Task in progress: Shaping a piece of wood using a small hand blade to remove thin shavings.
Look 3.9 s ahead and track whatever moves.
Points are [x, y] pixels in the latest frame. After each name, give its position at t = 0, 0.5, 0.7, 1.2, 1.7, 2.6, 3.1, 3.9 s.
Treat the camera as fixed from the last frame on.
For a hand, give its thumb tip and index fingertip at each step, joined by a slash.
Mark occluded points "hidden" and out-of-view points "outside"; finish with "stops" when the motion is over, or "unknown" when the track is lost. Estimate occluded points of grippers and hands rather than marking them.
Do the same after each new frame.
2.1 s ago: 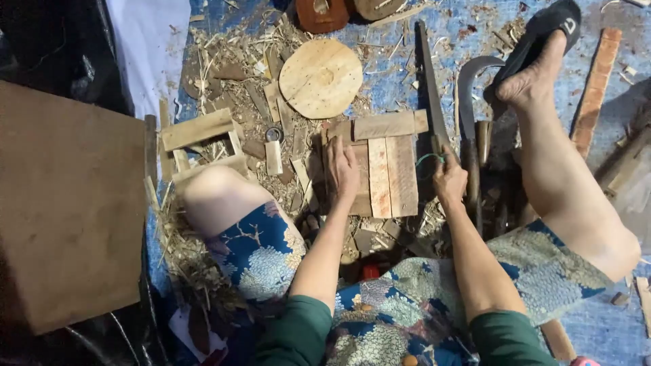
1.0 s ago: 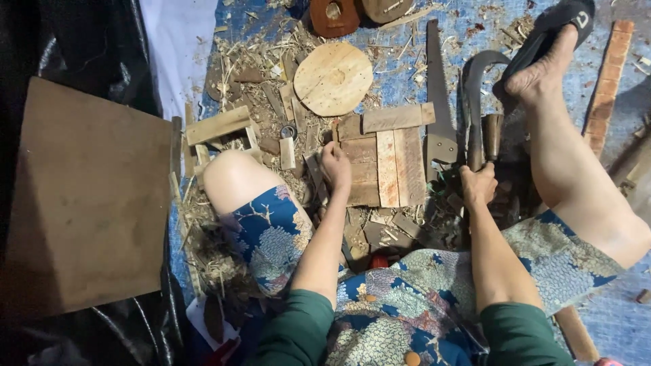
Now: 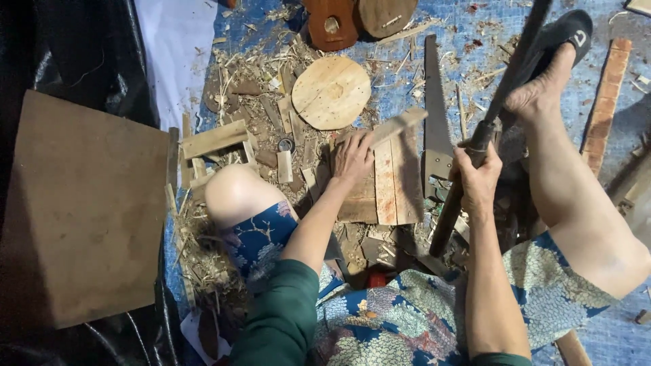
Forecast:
long-handled billhook knife: [486, 130] [487, 137] [497, 136] [507, 138] [455, 196] [402, 201] stops
short flat wooden slat: [394, 126] [376, 120] [380, 121] [377, 99] [371, 134] [370, 137] [371, 137] [372, 130]
left hand: [367, 151]/[374, 131] [369, 146]/[374, 119] [383, 137]/[384, 113] [379, 102]/[383, 96] [373, 130]/[378, 118] [376, 136]/[377, 127] [378, 136]/[380, 125] [373, 137]/[378, 120]
right hand: [456, 150]/[462, 149] [461, 152]/[464, 153] [472, 160]/[469, 157] [480, 164]/[487, 142] [445, 210]/[455, 193] [396, 209]/[397, 197] [395, 210]/[395, 200] [399, 215]/[397, 200]

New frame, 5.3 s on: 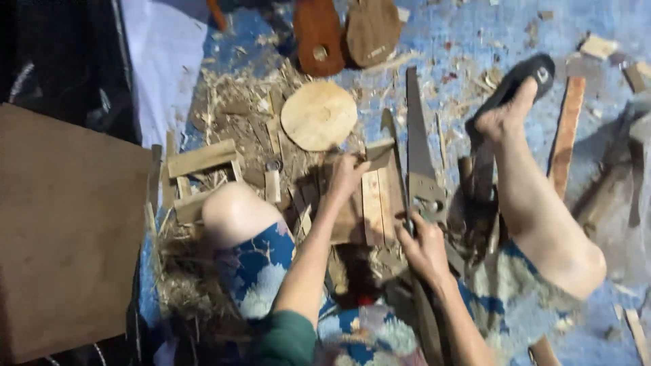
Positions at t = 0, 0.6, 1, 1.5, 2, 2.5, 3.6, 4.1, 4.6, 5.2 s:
long-handled billhook knife: [408, 219] [394, 222] [389, 219] [387, 225] [386, 228] [386, 221] [399, 223] [400, 219] [395, 214] [391, 218]
short flat wooden slat: [376, 156] [335, 149] [345, 145] [345, 148] [348, 145] [342, 140] [347, 140] [357, 140] [363, 150] [367, 149]
left hand: [373, 165]/[366, 165] [324, 134]/[316, 125] [313, 142]/[312, 141] [334, 135]/[312, 131] [343, 145]/[343, 125] [328, 129]/[327, 130] [354, 126]/[343, 127] [353, 128]/[349, 124] [359, 146]/[361, 136] [364, 147]/[366, 137]
right hand: [398, 229]/[398, 221] [385, 224]/[393, 221] [381, 221]/[392, 225] [384, 233]/[391, 221] [382, 235]/[389, 221] [376, 229]/[378, 225] [387, 228]/[384, 223] [387, 228]/[386, 222] [386, 219]/[384, 212] [382, 220]/[381, 219]

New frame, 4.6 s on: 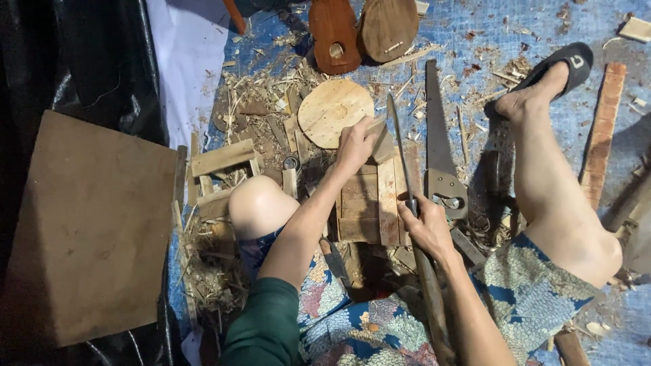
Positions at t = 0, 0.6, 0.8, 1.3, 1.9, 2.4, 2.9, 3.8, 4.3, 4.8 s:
long-handled billhook knife: [412, 203] [408, 209] [419, 198] [422, 193] [413, 195] [422, 191] [424, 193] [404, 202] [413, 206] [411, 207]
left hand: [376, 136]/[378, 126] [381, 137]/[383, 126] [384, 138]/[387, 126] [380, 135]/[387, 122] [382, 137]/[385, 120] [384, 135]/[391, 124] [378, 137]/[380, 125] [383, 145]/[384, 133] stops
right hand: [402, 208]/[400, 202] [399, 210]/[398, 210] [407, 204]/[403, 199] [409, 199]/[405, 193] [399, 202]/[399, 198] [410, 197]/[406, 190] [414, 199]/[410, 196] [392, 208]/[390, 203] [402, 207]/[404, 207] [400, 213]/[400, 211]

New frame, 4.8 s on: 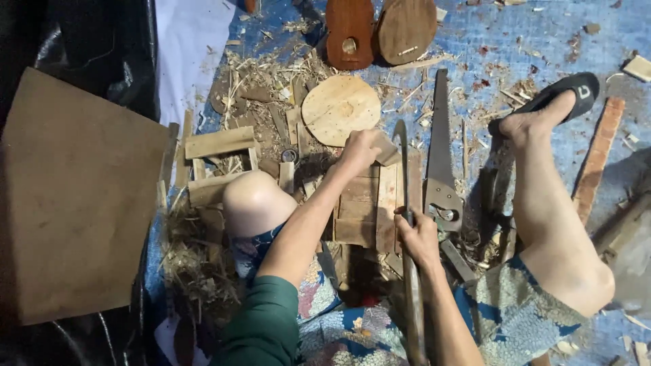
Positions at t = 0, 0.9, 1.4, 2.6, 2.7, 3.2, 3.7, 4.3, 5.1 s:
right hand: [398, 220]/[397, 218] [395, 218]/[394, 213] [394, 214]/[397, 205] [400, 218]/[401, 213] [400, 212]/[400, 206] [399, 212]/[404, 211] [404, 213]/[407, 216] [397, 216]/[396, 214] [403, 212]/[403, 206]

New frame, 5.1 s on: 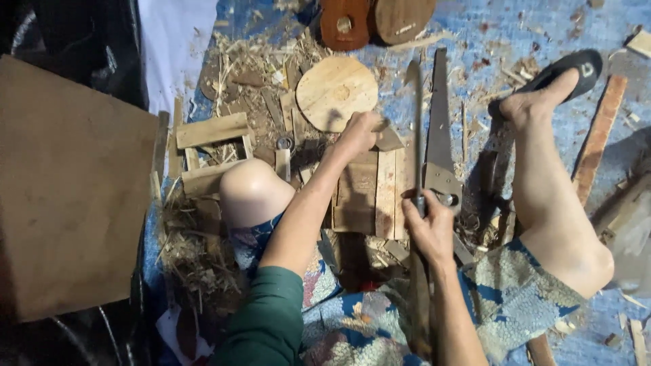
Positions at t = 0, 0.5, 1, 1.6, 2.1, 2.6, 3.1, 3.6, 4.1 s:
long-handled billhook knife: [419, 199] [406, 197] [414, 209] [418, 202] [409, 199] [411, 194] [407, 195] [407, 205] [407, 206]
right hand: [405, 203]/[404, 197] [392, 202]/[394, 202] [404, 206]/[407, 211] [402, 206]/[405, 207] [398, 201]/[397, 201] [397, 201]/[397, 201] [396, 200]/[395, 195] [395, 206]/[397, 214] [397, 208]/[400, 217]

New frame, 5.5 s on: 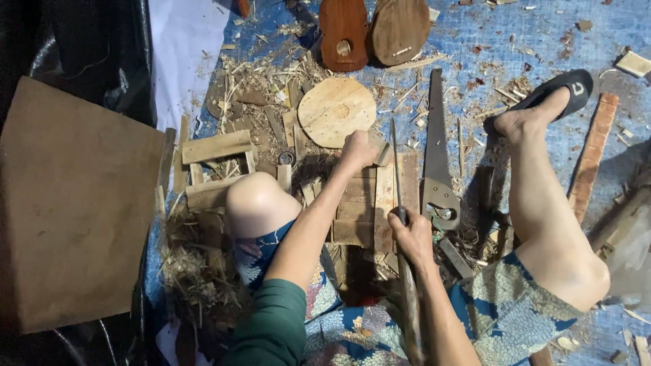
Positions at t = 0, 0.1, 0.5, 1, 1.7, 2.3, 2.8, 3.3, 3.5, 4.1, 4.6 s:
right hand: [389, 218]/[391, 221] [390, 216]/[391, 217] [387, 214]/[388, 218] [385, 211]/[394, 214] [400, 214]/[406, 220] [388, 204]/[392, 213] [385, 209]/[392, 219] [396, 212]/[404, 219] [393, 210]/[400, 217] stops

